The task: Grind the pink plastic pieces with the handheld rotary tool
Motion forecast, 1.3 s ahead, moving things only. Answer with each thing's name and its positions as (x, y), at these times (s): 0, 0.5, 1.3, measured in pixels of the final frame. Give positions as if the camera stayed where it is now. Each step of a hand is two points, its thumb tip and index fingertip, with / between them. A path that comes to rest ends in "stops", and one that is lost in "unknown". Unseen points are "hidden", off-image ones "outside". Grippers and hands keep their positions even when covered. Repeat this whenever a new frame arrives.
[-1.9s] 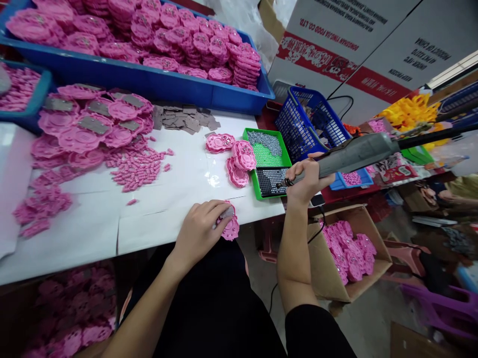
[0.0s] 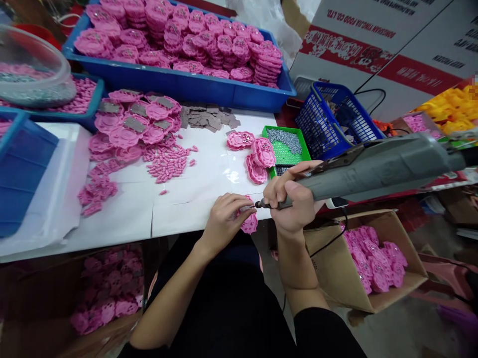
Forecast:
grey handheld rotary tool: (367, 172) (319, 166) (299, 159)
left hand: (256, 209)/(254, 204) (248, 209)/(251, 191) (248, 209)/(250, 191)
right hand: (287, 177)/(295, 170) (266, 175)/(274, 169) (252, 171)/(258, 164)

